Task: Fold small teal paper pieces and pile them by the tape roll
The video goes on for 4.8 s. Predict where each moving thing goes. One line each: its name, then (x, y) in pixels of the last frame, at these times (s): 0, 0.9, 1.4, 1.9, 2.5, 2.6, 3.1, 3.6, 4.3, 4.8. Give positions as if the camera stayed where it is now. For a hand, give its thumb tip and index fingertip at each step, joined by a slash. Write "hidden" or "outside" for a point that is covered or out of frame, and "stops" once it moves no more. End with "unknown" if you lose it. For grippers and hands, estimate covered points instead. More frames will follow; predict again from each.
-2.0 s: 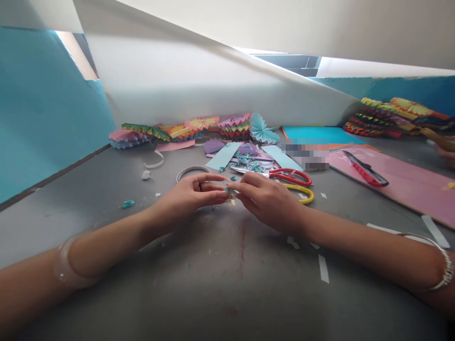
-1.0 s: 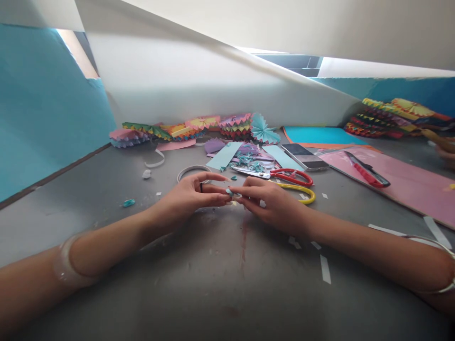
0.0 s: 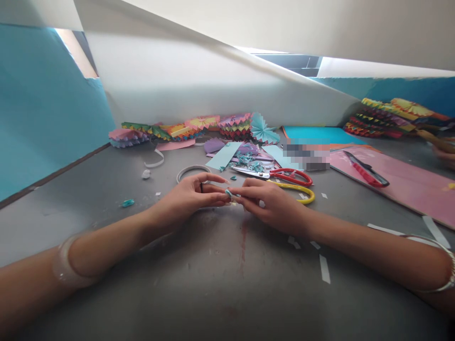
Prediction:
small folded teal paper piece: (228, 192) (234, 196) (231, 192) (232, 196) (236, 200) (236, 200) (238, 204) (239, 208) stops
thin white tape roll: (193, 175) (193, 175) (193, 175) (193, 175) (193, 175) (193, 175) (193, 175) (204, 181) (229, 186) (231, 187)
left hand: (229, 196)/(228, 183) (228, 196)/(234, 195) (230, 193)/(229, 187) (231, 197)/(231, 188) (229, 203)/(235, 183) (230, 206)/(237, 181) (205, 177)/(205, 171) (206, 190)/(210, 185) (229, 201)/(237, 197) (234, 208)/(245, 202)
right hand: (239, 200)/(226, 200) (236, 190)/(238, 197) (242, 195)/(238, 194) (235, 207)/(238, 197) (237, 203)/(236, 189) (238, 202)/(234, 195) (250, 202)/(243, 205) (247, 217)/(237, 208) (243, 193)/(231, 181) (244, 197)/(234, 187)

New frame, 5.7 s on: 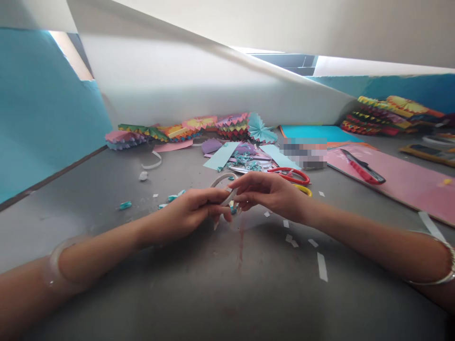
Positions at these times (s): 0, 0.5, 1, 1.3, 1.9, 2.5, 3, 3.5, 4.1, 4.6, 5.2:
small folded teal paper piece: (233, 210) (233, 210) (233, 210) (233, 210) (233, 210) (233, 210) (233, 210) (233, 210) (227, 203) (222, 197) (229, 198)
thin white tape roll: (223, 189) (216, 189) (213, 187) (217, 188) (195, 180) (192, 177) stops
left hand: (228, 210)/(236, 212) (229, 206)/(232, 210) (225, 207)/(226, 211) (231, 206)/(230, 214) (211, 180)/(213, 175) (220, 181)/(212, 193) (223, 195)/(230, 209) (207, 186)/(215, 174) (225, 208)/(235, 195) (222, 198)/(222, 190) (226, 200)/(226, 189)
right hand: (239, 197)/(228, 189) (235, 210)/(233, 179) (228, 209)/(233, 199) (235, 201)/(235, 209) (242, 186)/(224, 178) (238, 203)/(214, 184) (231, 203)/(231, 199) (242, 207)/(228, 199) (235, 202)/(229, 187) (231, 197)/(230, 196) (235, 199)/(233, 201)

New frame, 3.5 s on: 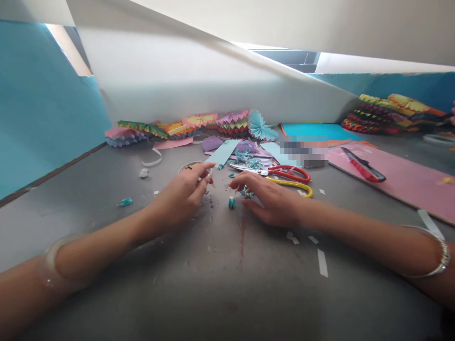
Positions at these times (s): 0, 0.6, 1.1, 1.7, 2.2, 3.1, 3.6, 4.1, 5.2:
small folded teal paper piece: (232, 203) (228, 195) (225, 190) (232, 190) (232, 192) (233, 196) stops
thin white tape roll: (195, 172) (195, 172) (195, 172) (195, 172) (195, 172) (198, 171) (200, 150) (223, 179) (217, 167)
left hand: (211, 178)/(218, 167) (229, 200)/(239, 187) (226, 189)/(225, 182) (230, 191)/(229, 181) (236, 190)/(235, 178) (201, 177)/(202, 172) (213, 167)/(213, 166) (235, 200)/(238, 198) (234, 191)/(232, 196)
right hand: (245, 200)/(232, 191) (239, 194)/(232, 179) (235, 188)/(234, 188) (239, 191)/(237, 193) (243, 191)/(235, 186) (248, 205)/(234, 198) (246, 189)/(232, 168) (237, 192)/(241, 184) (233, 175)/(243, 186)

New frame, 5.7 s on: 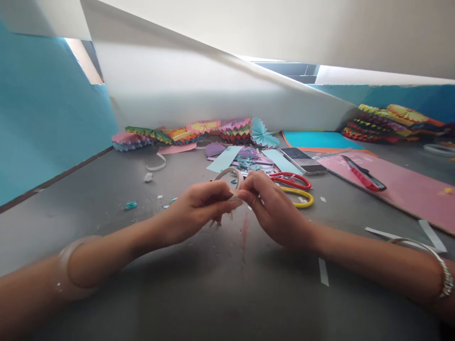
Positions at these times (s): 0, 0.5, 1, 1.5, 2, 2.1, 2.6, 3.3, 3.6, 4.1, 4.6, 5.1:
small folded teal paper piece: (237, 205) (237, 205) (237, 205) (237, 205) (237, 205) (237, 205) (235, 204) (233, 203) (244, 237) (239, 221) (234, 207) (229, 194)
thin white tape roll: (226, 186) (223, 190) (228, 183) (197, 171) (194, 178) stops
left hand: (238, 205)/(233, 214) (232, 208)/(225, 216) (246, 204)/(240, 214) (212, 179)/(211, 178) (229, 178)/(223, 190) (229, 178)/(226, 188) (233, 200)/(237, 215) (232, 200)/(237, 199) (235, 205)/(239, 201) (230, 202)/(234, 198) (233, 199)/(236, 192) (230, 196)/(226, 176)
right hand: (240, 192)/(247, 201) (240, 197)/(242, 206) (246, 182)/(252, 193) (257, 179)/(237, 180) (241, 210)/(220, 182) (243, 207)/(226, 177) (239, 208)/(237, 204) (244, 207)/(229, 204) (247, 206)/(232, 201) (242, 233)/(233, 211) (248, 206)/(226, 201) (244, 201)/(231, 182)

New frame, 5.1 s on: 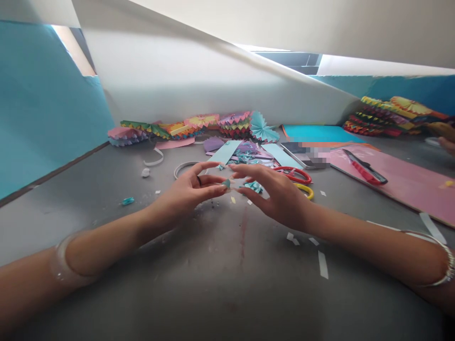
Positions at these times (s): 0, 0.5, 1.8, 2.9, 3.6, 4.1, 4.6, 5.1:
small folded teal paper piece: hidden hidden hidden hidden hidden (251, 192) (239, 195) hidden
left hand: (228, 186)/(224, 166) (228, 193)/(231, 190) (231, 187)/(227, 179) (211, 185)/(219, 182) (214, 187)/(213, 189) (219, 193)/(220, 197) (234, 201)/(239, 197) (229, 187)/(230, 181)
right hand: (243, 191)/(230, 171) (237, 190)/(236, 192) (236, 184)/(237, 187) (253, 177)/(247, 177) (257, 192)/(254, 196) (260, 199)/(252, 198) (249, 195)/(245, 203) (249, 188)/(244, 192)

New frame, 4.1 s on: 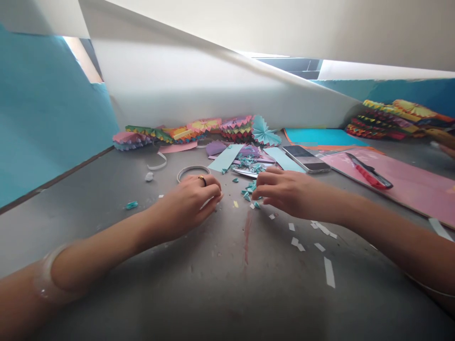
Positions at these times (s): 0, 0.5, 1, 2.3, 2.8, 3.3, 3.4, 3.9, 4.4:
small folded teal paper piece: (254, 197) (242, 200) hidden (235, 191) hidden hidden hidden hidden hidden
left hand: (221, 198)/(222, 203) (237, 207)/(242, 202) (231, 192)/(233, 185) (234, 195)/(229, 187) (233, 189)/(227, 176) (237, 191)/(233, 176) (237, 191)/(234, 177) (237, 192)/(237, 177) (236, 191)/(237, 177)
right hand: (264, 204)/(255, 203) (252, 200)/(248, 208) (253, 193)/(247, 197) (241, 196)/(226, 190) (245, 193)/(228, 189) (246, 192)/(230, 188) (245, 193)/(229, 186) (245, 193)/(227, 186) (244, 195)/(225, 183)

